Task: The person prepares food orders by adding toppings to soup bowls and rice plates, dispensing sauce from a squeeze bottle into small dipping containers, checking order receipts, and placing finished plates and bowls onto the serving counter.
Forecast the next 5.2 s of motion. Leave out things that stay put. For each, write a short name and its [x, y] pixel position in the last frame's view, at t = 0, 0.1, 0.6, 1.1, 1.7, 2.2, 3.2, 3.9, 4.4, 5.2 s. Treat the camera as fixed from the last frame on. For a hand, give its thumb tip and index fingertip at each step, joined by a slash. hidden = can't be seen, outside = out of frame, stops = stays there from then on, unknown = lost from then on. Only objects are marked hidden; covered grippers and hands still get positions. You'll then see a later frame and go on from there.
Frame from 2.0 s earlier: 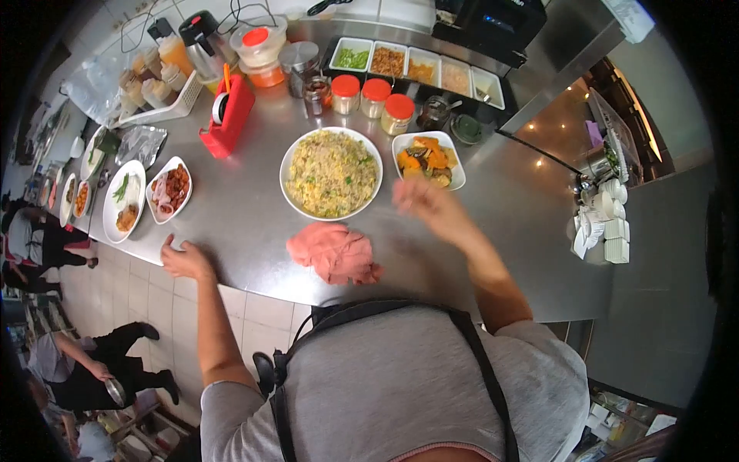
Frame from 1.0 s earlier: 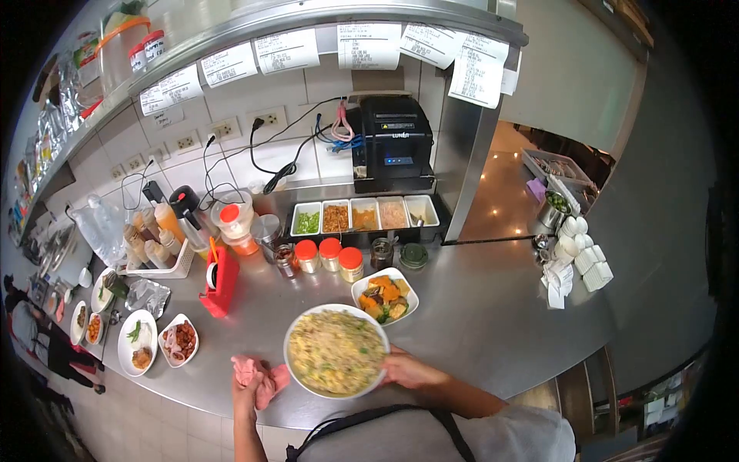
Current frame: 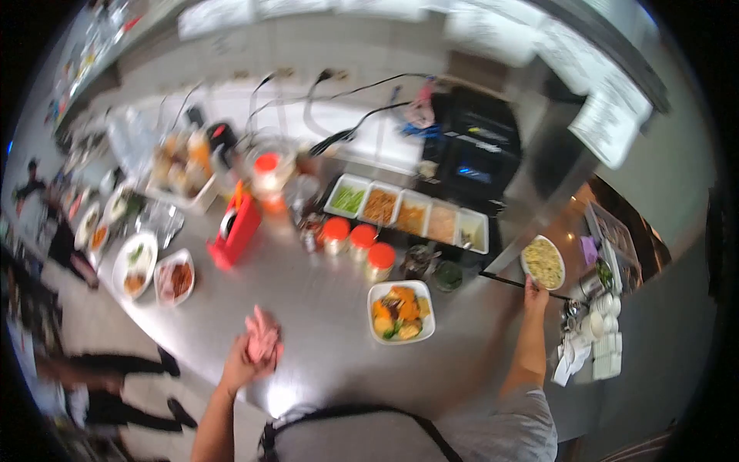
pink cloth: [262, 338] [260, 340] [221, 377] [69, 358] [94, 313] [90, 300] [146, 325] [182, 367] [297, 310] [306, 307]
white plate of pork, rice and green beans: [135, 266] [135, 266] [135, 266] [135, 266] [140, 295] [144, 334] [226, 369] [278, 375] [337, 396] [324, 343]
left hand: [266, 358]/[259, 341] [264, 357]/[253, 341] [205, 369]/[216, 357] [87, 355]/[92, 356] [105, 307]/[103, 299] [103, 296]/[101, 291] [165, 327]/[161, 320] [212, 388]/[208, 354] [275, 326]/[281, 312] [191, 164]/[182, 157]
right hand: [543, 280]/[538, 277] [540, 282]/[536, 279] [248, 375]/[239, 353] [139, 294]/[146, 289] [130, 314]/[137, 296] [144, 344]/[152, 323] [251, 389]/[246, 375] [313, 415]/[303, 392] [379, 432]/[367, 410] [341, 386]/[345, 367]

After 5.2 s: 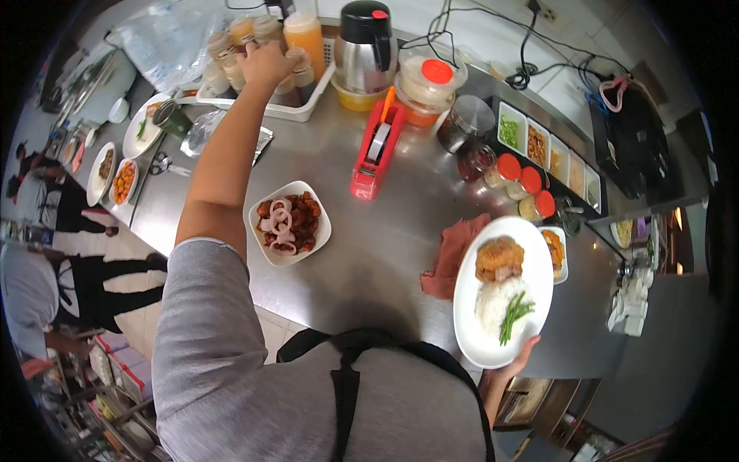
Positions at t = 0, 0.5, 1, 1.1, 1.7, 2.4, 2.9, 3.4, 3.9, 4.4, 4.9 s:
white plate of pork, rice and green beans: [503, 291] [511, 274] [546, 292] [553, 299] [581, 309] [603, 286] [603, 266] [605, 260] [613, 245] [620, 228] [620, 228]
labelled squeeze bottle of dark sauce: [271, 52] [321, 21] [565, 328] [575, 341] [599, 335] [567, 337] [509, 332] [500, 320] [521, 318] [501, 314] [500, 313]
left hand: [296, 58]/[275, 47] [326, 9]/outside [522, 327]/[544, 287] [534, 336]/[558, 306] [572, 337]/[577, 310] [534, 339]/[533, 307] [499, 333]/[490, 302] [485, 328]/[474, 300] [490, 322]/[483, 307] [456, 326]/[455, 302] [295, 295]/[283, 321]
right hand: [539, 338]/[526, 315] [557, 320]/[539, 297] [588, 323]/[574, 304] [593, 326]/[580, 307] [605, 338]/[595, 322] [608, 316]/[605, 308] [609, 294]/[602, 290] [608, 288]/[604, 282] [620, 270]/[614, 268] [613, 257]/[610, 250] [599, 300]/[593, 303]

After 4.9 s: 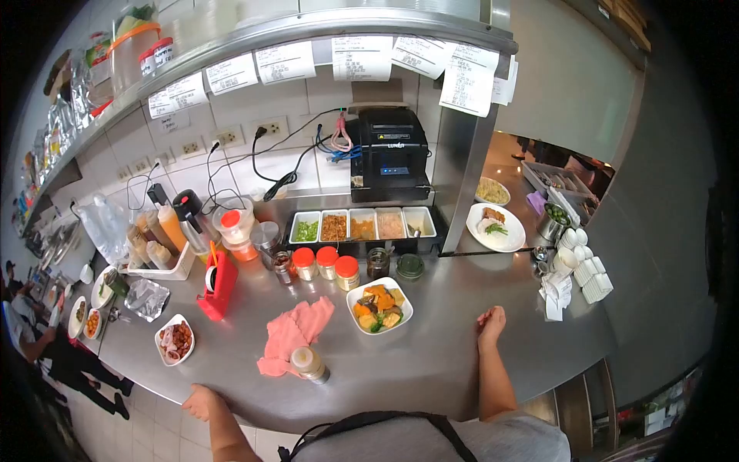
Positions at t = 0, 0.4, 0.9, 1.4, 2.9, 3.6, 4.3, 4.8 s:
pink cloth: [292, 334] [292, 334] [292, 334] [292, 334] [92, 418] [88, 347] [83, 343] [80, 338]
labelled squeeze bottle of dark sauce: [309, 364] [309, 364] [309, 364] [302, 360] [244, 298] stops
left hand: [190, 387]/[187, 407] [188, 386]/[186, 406] [189, 384]/[186, 407] [262, 374]/[257, 353] [95, 405]/[97, 409] [89, 333]/[85, 332] [86, 339]/[87, 336] [83, 344]/[84, 334]
right hand: [497, 306]/[491, 313] [429, 236]/[437, 213] [351, 296]/[335, 267] [298, 376]/[304, 345] [89, 346]/[88, 339] [95, 339]/[98, 331] [108, 352]/[115, 347] [108, 352]/[116, 347]

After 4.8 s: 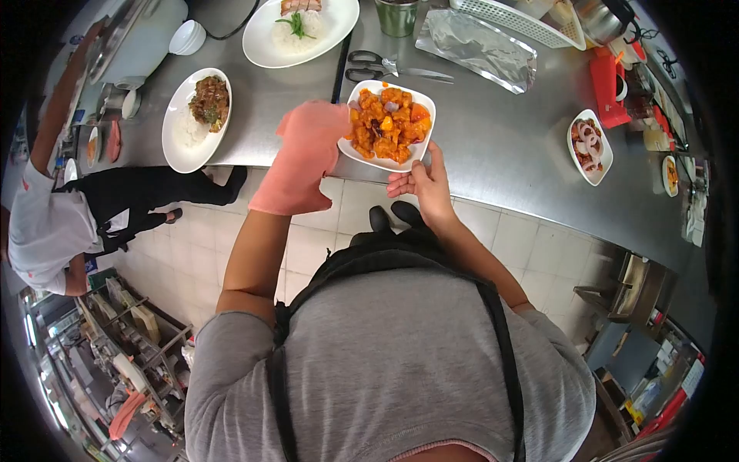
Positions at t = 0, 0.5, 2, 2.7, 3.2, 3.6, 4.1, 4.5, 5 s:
pink cloth: [300, 156] [306, 141] [312, 155] [339, 140] [348, 115] [316, 144] [347, 173] [354, 162] [384, 193]
square bowl of orange sweet-and-sour meat: [387, 125] [401, 145] [404, 149] [411, 156] [415, 157] [437, 146] [432, 141] [400, 178] [450, 202]
left hand: [326, 170]/[339, 139] [331, 154]/[345, 127] [338, 132]/[350, 125] [369, 176]/[405, 137] [393, 131]/[416, 109] [356, 130]/[369, 121] [386, 143]/[382, 132] [395, 156]/[414, 140] [449, 196]/[454, 183]
right hand: [416, 161]/[421, 141] [445, 170]/[438, 145] [449, 169]/[446, 139] [458, 160]/[441, 126] [466, 148]/[439, 121] [479, 174]/[476, 149] [476, 146]/[470, 124] [445, 190]/[439, 165] [483, 224]/[492, 196]

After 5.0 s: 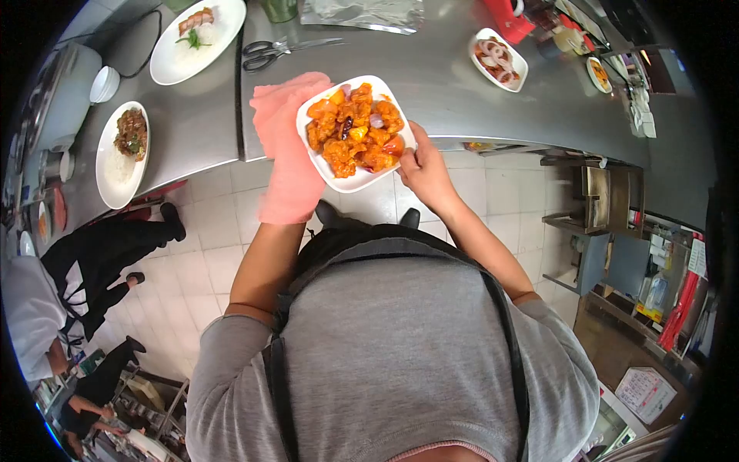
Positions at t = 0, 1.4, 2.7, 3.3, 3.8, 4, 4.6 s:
pink cloth: [285, 141] [477, 28] [568, 95] [560, 59] [568, 56] [573, 92] [545, 66]
square bowl of orange sweet-and-sour meat: [356, 133] [594, 145] [608, 117] stops
square bowl of meat with onion rings: [498, 60] [517, 63] [596, 107] [595, 114] [595, 114] [595, 114] [589, 98]
left hand: [334, 107]/[338, 96] [520, 66]/[529, 48] [591, 89]/[590, 87] [587, 56]/[586, 56] [592, 57]/[591, 54] [593, 88]/[591, 84] [552, 125]/[536, 116]
right hand: [403, 151]/[404, 123] [602, 168]/[600, 160] [619, 130]/[614, 123] [621, 146]/[617, 142] [620, 151]/[617, 148] [612, 145]/[608, 138] [598, 119]/[591, 107]

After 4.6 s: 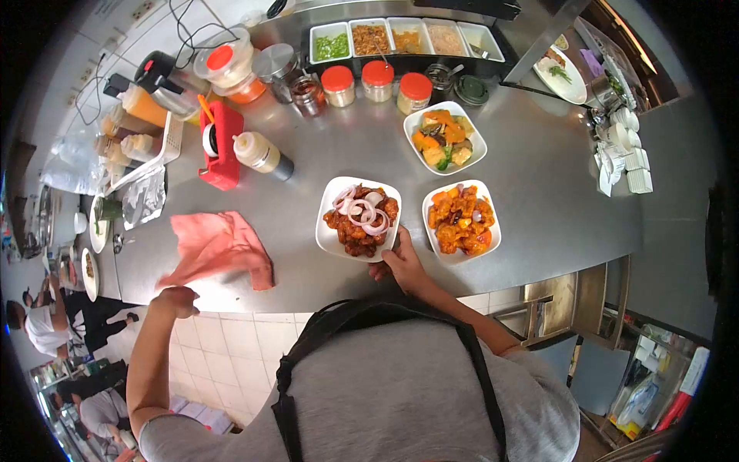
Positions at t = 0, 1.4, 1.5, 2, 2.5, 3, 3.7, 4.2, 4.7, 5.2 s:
square bowl of orange sweet-and-sour meat: [461, 221] [460, 222] [458, 223] [506, 197] [493, 101] [520, 117] [560, 109] [645, 127] stops
square bowl of meat with onion rings: [359, 218] [582, 131] stops
small metal spoon: [380, 53] hidden hidden [380, 58] [460, 61] [414, 42] [379, 50] stops
left hand: [193, 314]/[192, 302] [399, 31]/[395, 29] [399, 28]/[395, 29] [392, 37]/[383, 40] [432, 61]/[439, 58] [402, 44]/[403, 42] [329, 213]/[334, 192] [291, 275]/[280, 265] stops
right hand: [385, 251]/[389, 224] [502, 226]/[487, 209] [496, 231]/[485, 207] [543, 214]/[532, 189] [523, 123]/[508, 108] [544, 147]/[532, 136] [564, 137]/[579, 133] unknown

